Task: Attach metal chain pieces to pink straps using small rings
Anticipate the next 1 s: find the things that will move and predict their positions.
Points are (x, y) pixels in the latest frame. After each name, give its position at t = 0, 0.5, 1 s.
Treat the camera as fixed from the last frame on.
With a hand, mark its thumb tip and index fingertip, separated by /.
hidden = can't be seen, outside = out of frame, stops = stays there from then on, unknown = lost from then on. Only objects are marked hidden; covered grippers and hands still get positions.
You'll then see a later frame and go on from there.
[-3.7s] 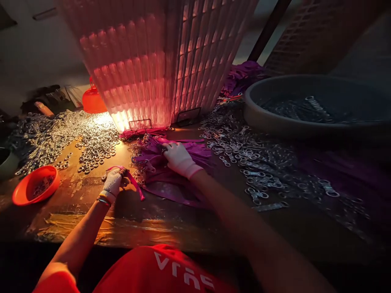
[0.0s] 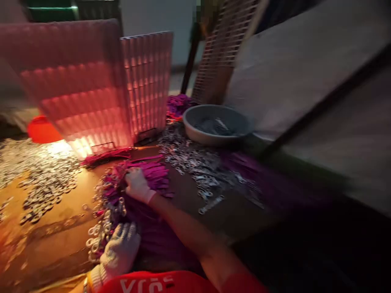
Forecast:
pile of pink straps: (139, 203) (144, 201) (148, 199)

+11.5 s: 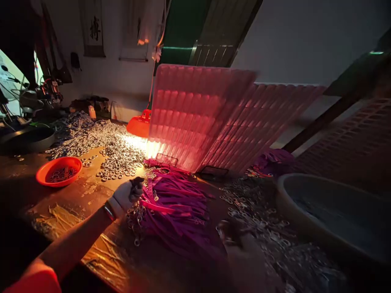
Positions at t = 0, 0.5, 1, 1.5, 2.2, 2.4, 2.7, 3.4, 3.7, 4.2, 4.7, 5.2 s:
pile of pink straps: (174, 208) (174, 208) (174, 208) (174, 208) (174, 208) (174, 208) (178, 186) (176, 193) stops
pink strap with clasp: hidden hidden hidden hidden hidden hidden hidden hidden (156, 192) (176, 231) (178, 235) (183, 235)
handful of small metal rings: (137, 187) (169, 242) (164, 247) (161, 257) (161, 265) hidden hidden hidden hidden hidden (162, 276) hidden
left hand: (143, 176)/(146, 178) (177, 229)/(174, 234) (176, 240)/(174, 251) (178, 249)/(171, 259) (167, 262)/(164, 266) (143, 243)/(150, 241) (146, 204)/(150, 205) (179, 193)/(183, 193) (179, 227)/(172, 219) (187, 272)/(175, 282) (181, 266)/(168, 277) (177, 274)/(177, 285)

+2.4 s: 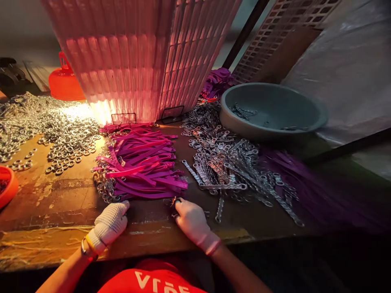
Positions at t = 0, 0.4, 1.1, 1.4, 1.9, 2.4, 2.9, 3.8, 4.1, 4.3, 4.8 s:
pile of pink straps: (141, 164) (139, 149) (141, 155) stops
pink strap with clasp: hidden hidden hidden (117, 168) (150, 189) (153, 190) (157, 189) (146, 214) (123, 207) stops
metal chain piece: hidden hidden (212, 226) (219, 238) (214, 231) (200, 233) (201, 227) (203, 219) (187, 216) stops
metal chain piece: hidden hidden hidden hidden hidden hidden hidden hidden hidden (203, 204) (159, 215)
handful of small metal rings: hidden hidden hidden hidden hidden (146, 237) hidden hidden (131, 213) (145, 212) (143, 216)
left hand: (125, 217)/(132, 210) (115, 181)/(121, 180) (136, 158)/(142, 155) (138, 199)/(131, 192) (164, 222)/(157, 234) (159, 219)/(152, 232) (158, 225)/(161, 232) (114, 207)/(116, 201) (135, 199)/(138, 204) (148, 201)/(149, 203) unknown
right hand: (179, 212)/(175, 211) (170, 178)/(167, 177) (169, 216)/(162, 211) (171, 217)/(159, 203) (170, 223)/(167, 226) (172, 229)/(168, 231) (174, 225)/(164, 216) (189, 226)/(188, 223) (210, 198)/(208, 197) (202, 203)/(191, 196) (164, 216)/(153, 206)

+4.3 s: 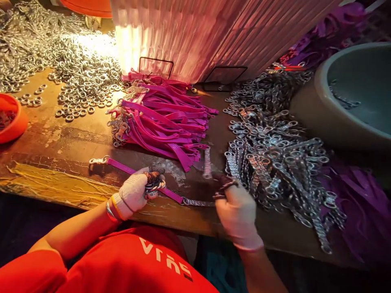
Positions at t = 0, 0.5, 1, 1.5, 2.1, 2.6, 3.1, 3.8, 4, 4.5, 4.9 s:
pink strap with clasp: hidden hidden hidden hidden hidden hidden (148, 152) (145, 158) (144, 161) (153, 184) (113, 187)
metal chain piece: (221, 193) (171, 190) (179, 185) (175, 193) (176, 179) (206, 178) (173, 190) (213, 214) (216, 209) (193, 189) (200, 196)
handful of small metal rings: (153, 183) (151, 188) (149, 193) hidden hidden hidden (154, 198) hidden hidden hidden (161, 179)
right hand: (220, 191)/(209, 181) (175, 194)/(166, 181) (173, 184)/(174, 170) (180, 199)/(171, 198) (181, 184)/(176, 184) (216, 191)/(205, 179) (179, 201)/(175, 200) (178, 206)/(175, 199) (177, 210)/(176, 204) (200, 195)/(198, 188) (221, 181)/(211, 175)

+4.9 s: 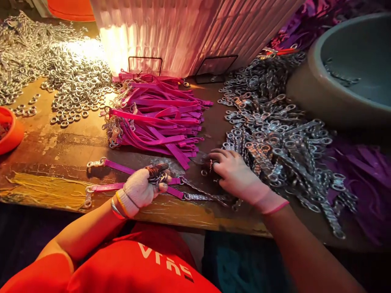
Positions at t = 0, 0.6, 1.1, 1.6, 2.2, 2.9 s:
metal chain piece: (206, 161) (186, 179) (188, 181) (190, 183) (182, 181) (169, 195)
handful of small metal rings: (158, 177) (160, 181) (155, 193) (150, 193) (143, 193) (154, 192)
left hand: (161, 170)/(165, 167) (167, 175)/(167, 161) (165, 181)/(173, 180) (158, 191)/(166, 171) (156, 175)/(158, 185) (164, 187)/(157, 194)
right hand: (221, 173)/(211, 169) (181, 184)/(176, 172) (173, 181)/(178, 170) (170, 179)/(173, 175) (168, 174)/(171, 168) (168, 197)/(171, 202)

